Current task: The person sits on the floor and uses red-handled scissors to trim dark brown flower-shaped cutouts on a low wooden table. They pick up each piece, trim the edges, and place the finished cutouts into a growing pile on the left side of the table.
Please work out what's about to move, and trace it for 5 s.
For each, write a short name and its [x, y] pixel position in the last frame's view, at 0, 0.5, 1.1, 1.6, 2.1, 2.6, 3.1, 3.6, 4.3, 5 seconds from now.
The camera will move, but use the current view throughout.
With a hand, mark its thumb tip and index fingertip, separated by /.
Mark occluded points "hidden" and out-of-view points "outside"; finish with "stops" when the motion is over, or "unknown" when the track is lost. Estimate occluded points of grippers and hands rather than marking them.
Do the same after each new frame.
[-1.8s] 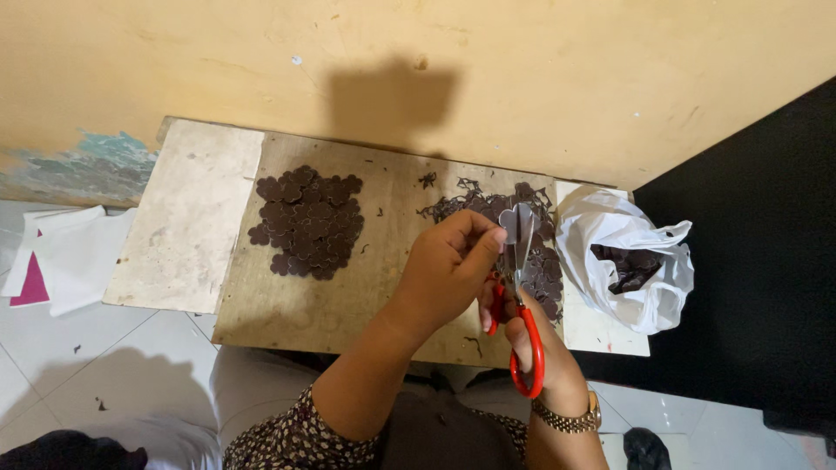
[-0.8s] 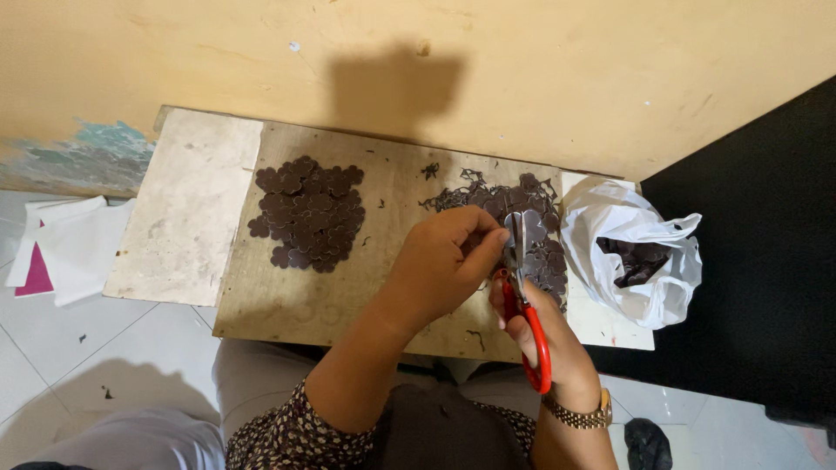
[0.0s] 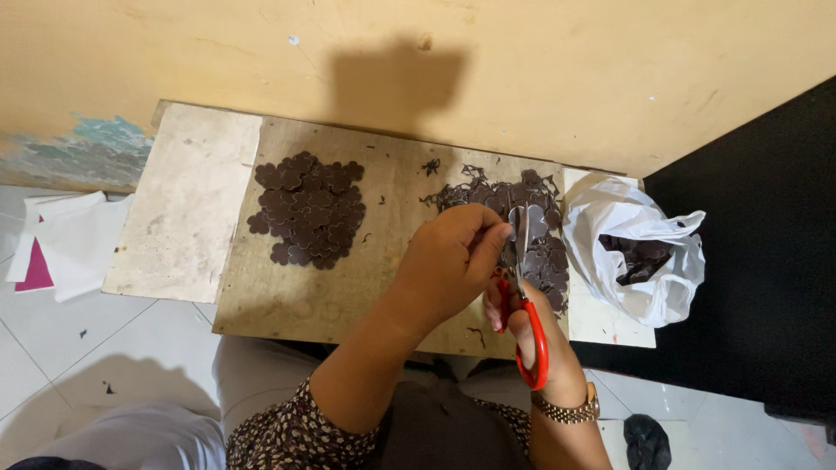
red-handled scissors: [519, 289] [519, 288] [521, 288] [524, 285] [522, 282] [604, 260] [598, 291] [576, 312] [613, 281] [611, 294]
dark brown flower cutout: [526, 223] [528, 223] [525, 224] [530, 220] [503, 193] [526, 230] [512, 250] [491, 223] [518, 251] [515, 247]
left hand: [506, 230]/[496, 233] [507, 228]/[499, 229] [509, 234]/[501, 233] [513, 230]/[505, 231] [486, 210]/[486, 209] [506, 243]/[504, 245] [498, 248]/[495, 256] [482, 229]/[478, 236] [513, 262]/[516, 255] [513, 255]/[513, 253]
right hand: [527, 317]/[493, 310] [527, 317]/[494, 310] [524, 323]/[498, 306] [528, 308]/[498, 306] [493, 294]/[499, 301] [527, 251]/[550, 254] [511, 278]/[541, 274] [496, 294]/[525, 295] [523, 269]/[554, 269] [521, 270]/[555, 271]

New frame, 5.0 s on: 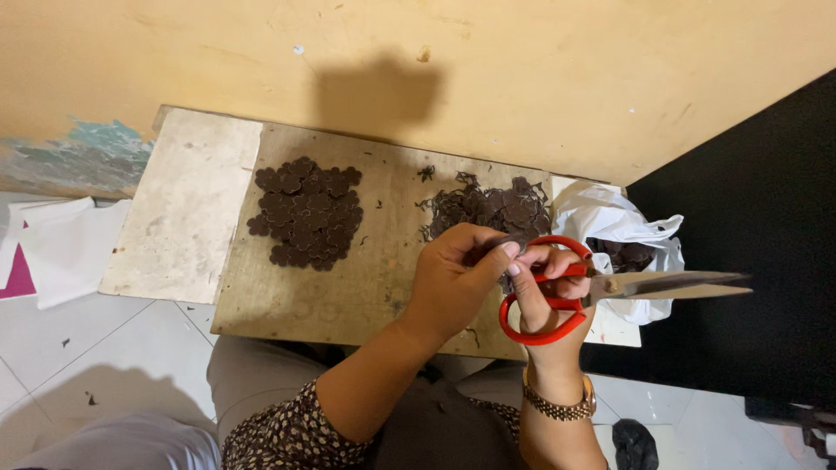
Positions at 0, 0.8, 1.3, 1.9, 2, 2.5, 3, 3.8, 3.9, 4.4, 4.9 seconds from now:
red-handled scissors: [600, 287] [621, 272] [597, 269] [604, 272] [606, 276] [606, 281] [513, 305] [512, 299] stops
dark brown flower cutout: [509, 244] [512, 254] [499, 240] [518, 264] [512, 258] [523, 262] [507, 248] [511, 250] [511, 250] [503, 248] [491, 245]
left hand: [509, 251]/[508, 250] [511, 260]/[511, 254] [488, 239]/[499, 240] [511, 263]/[523, 265] [508, 260]/[521, 251] [515, 264]/[514, 260] [504, 250]/[497, 244] [508, 253]/[500, 256] [509, 252]/[499, 256] [501, 249]/[492, 252] [490, 245]/[482, 246]
right hand: [515, 267]/[547, 267] [555, 276]/[571, 274] [539, 264]/[554, 267] [531, 277]/[554, 275] [526, 278]/[553, 276] [547, 275]/[558, 281] [496, 314]/[480, 312] [508, 307]/[479, 307] [509, 306]/[476, 308] [507, 304]/[482, 315] [500, 304]/[481, 319]

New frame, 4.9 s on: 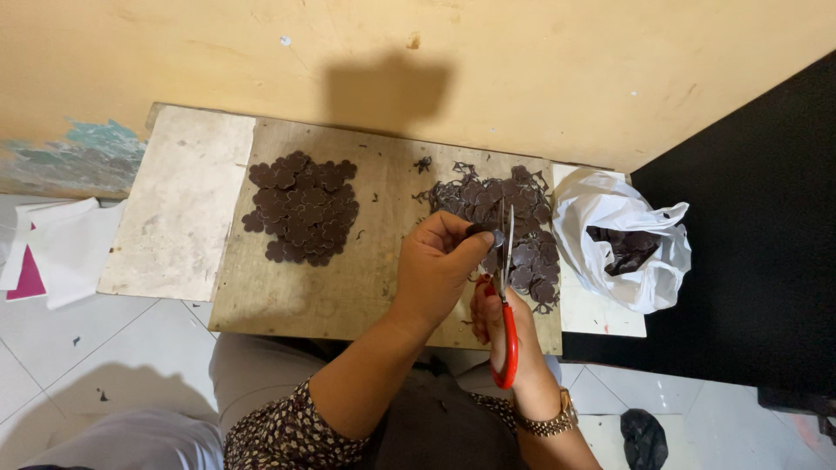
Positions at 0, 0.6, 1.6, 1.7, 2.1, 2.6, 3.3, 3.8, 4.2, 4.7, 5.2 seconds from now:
red-handled scissors: [503, 292] [520, 282] [495, 292] [493, 294] [505, 284] [498, 298] [521, 298] stops
dark brown flower cutout: [486, 236] [495, 233] [487, 235] [486, 237] [496, 239] [491, 236] [517, 237] [515, 231] stops
left hand: [485, 236]/[477, 238] [488, 234]/[485, 231] [482, 236]/[483, 228] [483, 236]/[480, 227] [478, 238]/[478, 227] [488, 249]/[465, 223] [513, 247]/[489, 221] [511, 244]/[486, 225] [507, 240]/[483, 223] [505, 243]/[479, 226] [511, 241]/[489, 221]
right hand: [496, 297]/[478, 312] [519, 294]/[491, 305] [472, 304]/[460, 293] [470, 310]/[456, 295] [486, 301]/[469, 291] [469, 316]/[463, 298] [493, 319]/[478, 300] [517, 319]/[492, 312] [513, 310]/[491, 304] [501, 312]/[489, 300] [505, 317]/[489, 309]

